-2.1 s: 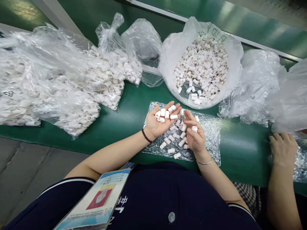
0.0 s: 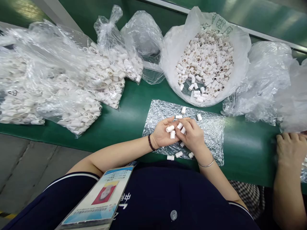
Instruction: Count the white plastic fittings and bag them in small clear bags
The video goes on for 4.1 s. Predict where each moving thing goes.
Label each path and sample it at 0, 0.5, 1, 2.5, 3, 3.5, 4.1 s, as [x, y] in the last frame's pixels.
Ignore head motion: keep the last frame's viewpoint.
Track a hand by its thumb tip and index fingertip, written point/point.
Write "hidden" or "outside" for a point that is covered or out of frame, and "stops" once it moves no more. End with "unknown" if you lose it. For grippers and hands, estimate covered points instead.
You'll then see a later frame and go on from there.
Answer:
handful of white plastic fittings: [171, 131] [168, 122] [165, 118] [168, 121] [166, 120] [164, 120] [161, 117]
few white plastic fittings: [182, 128] [193, 124] hidden hidden hidden hidden hidden
small bunch of white plastic fittings: hidden hidden hidden hidden hidden [213, 107] [202, 113]
left hand: [175, 118]/[189, 118] [161, 102]/[181, 102] [156, 98]/[175, 96] [155, 98]/[179, 98] unknown
right hand: [177, 127]/[178, 121] [188, 124]/[191, 116] [191, 126]/[189, 117] unknown

